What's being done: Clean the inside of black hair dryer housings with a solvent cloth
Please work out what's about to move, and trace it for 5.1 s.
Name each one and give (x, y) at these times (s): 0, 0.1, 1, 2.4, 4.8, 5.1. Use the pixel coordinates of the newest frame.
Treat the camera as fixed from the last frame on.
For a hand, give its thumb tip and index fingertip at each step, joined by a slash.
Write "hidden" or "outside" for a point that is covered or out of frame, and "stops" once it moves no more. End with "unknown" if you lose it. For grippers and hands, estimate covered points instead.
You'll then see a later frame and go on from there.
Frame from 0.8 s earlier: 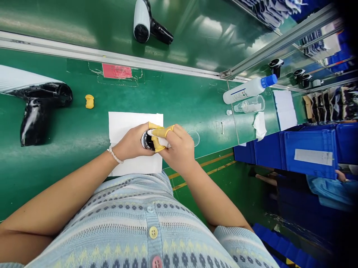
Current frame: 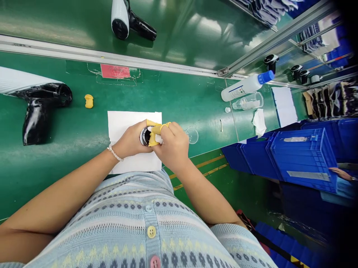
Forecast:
black and white hair dryer housing: (147, 137) (146, 138) (147, 137) (154, 139) outside outside
black and white hair dryer housing: (38, 98) (38, 98) (38, 98) (38, 98) (38, 98) (31, 102)
small white solvent cloth: (157, 137) (156, 138) (155, 144) (187, 141) (164, 152) (165, 151)
left hand: (156, 146)/(157, 129) (156, 145)/(158, 128) (155, 146)/(157, 127) (156, 145)/(156, 127) (67, 86)/(74, 63) (56, 110)/(59, 90)
right hand: (157, 135)/(155, 140) (156, 136)/(154, 140) (154, 146)/(151, 147) (183, 139)/(181, 140) (165, 151)/(163, 152) (166, 150)/(162, 150)

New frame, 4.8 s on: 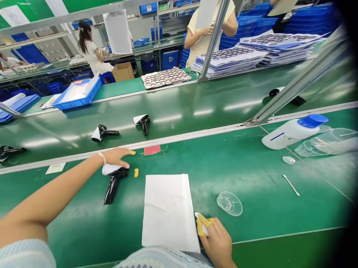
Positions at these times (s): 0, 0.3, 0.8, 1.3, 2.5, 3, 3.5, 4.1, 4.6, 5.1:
black and white hair dryer housing: (116, 175) (115, 178) (165, 202) (178, 205) hidden outside (171, 256) (170, 208) stops
small white solvent cloth: (202, 224) (202, 223) (262, 218) (226, 201) (237, 209) (237, 210) (249, 210) (177, 218) (177, 211) (177, 213)
left hand: (129, 166)/(134, 153) (123, 180)/(126, 167) (169, 201)/(165, 177) (178, 210)/(174, 187) unknown
right hand: (202, 223)/(200, 224) (202, 221)/(199, 221) (252, 214)/(248, 209) (235, 205)/(230, 204) (247, 214)/(242, 211) (249, 215)/(241, 210) (243, 208)/(235, 203) (173, 216)/(171, 217) (175, 209)/(175, 215) (174, 208)/(176, 216)

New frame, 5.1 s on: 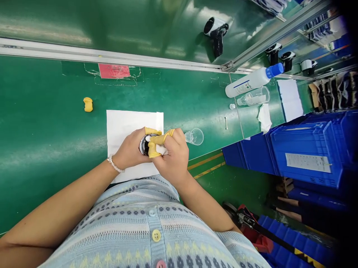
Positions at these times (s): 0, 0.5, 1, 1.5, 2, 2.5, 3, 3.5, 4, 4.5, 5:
black and white hair dryer housing: (147, 145) (148, 144) (148, 144) (147, 144) (151, 145) (147, 144) (151, 145) (153, 144) (154, 143) (153, 143) (151, 143)
small white solvent cloth: (159, 149) (159, 152) (155, 152) (157, 150) (169, 143) (157, 144) (167, 149) (171, 155) (178, 164) (171, 158) (165, 159)
right hand: (156, 145)/(157, 153) (154, 146)/(158, 153) (154, 144)/(157, 150) (155, 149)/(157, 155) (163, 139)/(161, 141) (162, 141)/(160, 145) (167, 145)/(166, 152) (173, 151)/(171, 158) (170, 159)/(173, 165) (164, 154)/(169, 160) (161, 153)/(169, 160)

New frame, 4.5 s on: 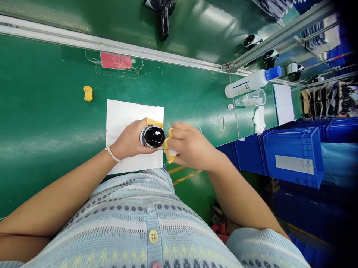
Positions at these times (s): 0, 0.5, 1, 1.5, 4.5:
black and white hair dryer housing: (153, 136) (151, 136) (150, 136) (148, 137) outside
black and white hair dryer housing: (163, 9) (163, 9) (163, 9) (163, 9) (126, 99)
small white solvent cloth: (171, 151) (166, 151) (165, 150) (160, 146) hidden
left hand: (159, 146)/(158, 128) (156, 146)/(157, 128) (156, 146)/(156, 129) (154, 146)/(156, 129) (135, 81)/(127, 57)
right hand: (164, 147)/(169, 153) (161, 145)/(169, 152) (158, 146)/(166, 151) (152, 144)/(152, 146) unknown

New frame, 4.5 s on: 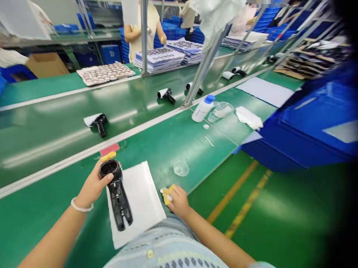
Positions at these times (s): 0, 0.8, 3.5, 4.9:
black and white hair dryer housing: (113, 179) (143, 195) (141, 196) (139, 194)
small white solvent cloth: hidden (180, 169) (140, 194) (149, 193)
left hand: (112, 171)/(111, 155) (148, 198)/(142, 183) (153, 203)/(148, 190) (151, 199)/(146, 183)

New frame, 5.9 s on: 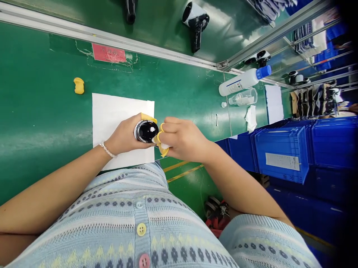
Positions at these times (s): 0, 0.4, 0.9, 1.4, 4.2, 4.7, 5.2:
black and white hair dryer housing: (147, 132) (143, 132) (144, 131) (138, 131) outside stops
black and white hair dryer housing: (196, 20) (196, 20) (196, 20) (196, 20) (196, 20) outside (164, 131)
small white solvent cloth: (162, 144) (154, 148) (164, 133) (147, 132) hidden hidden (173, 147)
left hand: (153, 142)/(151, 124) (152, 143)/(150, 125) (152, 142)/(151, 123) (148, 140)/(148, 125) outside outside (136, 118)/(127, 90)
right hand: (155, 142)/(161, 146) (154, 142)/(159, 146) (152, 130)/(152, 135) (149, 129)/(148, 135) unknown

